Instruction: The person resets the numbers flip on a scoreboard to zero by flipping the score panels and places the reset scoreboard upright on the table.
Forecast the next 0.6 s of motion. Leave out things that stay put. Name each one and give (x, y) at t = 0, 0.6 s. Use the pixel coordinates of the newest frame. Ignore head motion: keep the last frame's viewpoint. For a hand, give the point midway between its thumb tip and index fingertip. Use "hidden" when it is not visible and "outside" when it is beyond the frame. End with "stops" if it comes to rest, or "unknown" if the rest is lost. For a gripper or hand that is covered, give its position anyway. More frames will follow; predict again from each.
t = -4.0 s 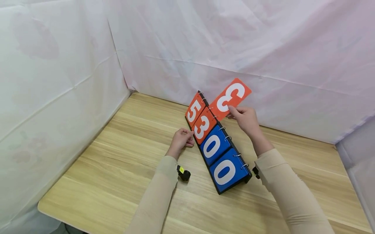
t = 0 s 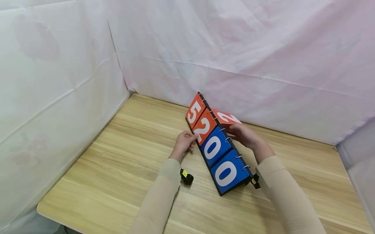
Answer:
red score card with white 2: (226, 118) (231, 99)
right hand: (228, 123) (224, 115)

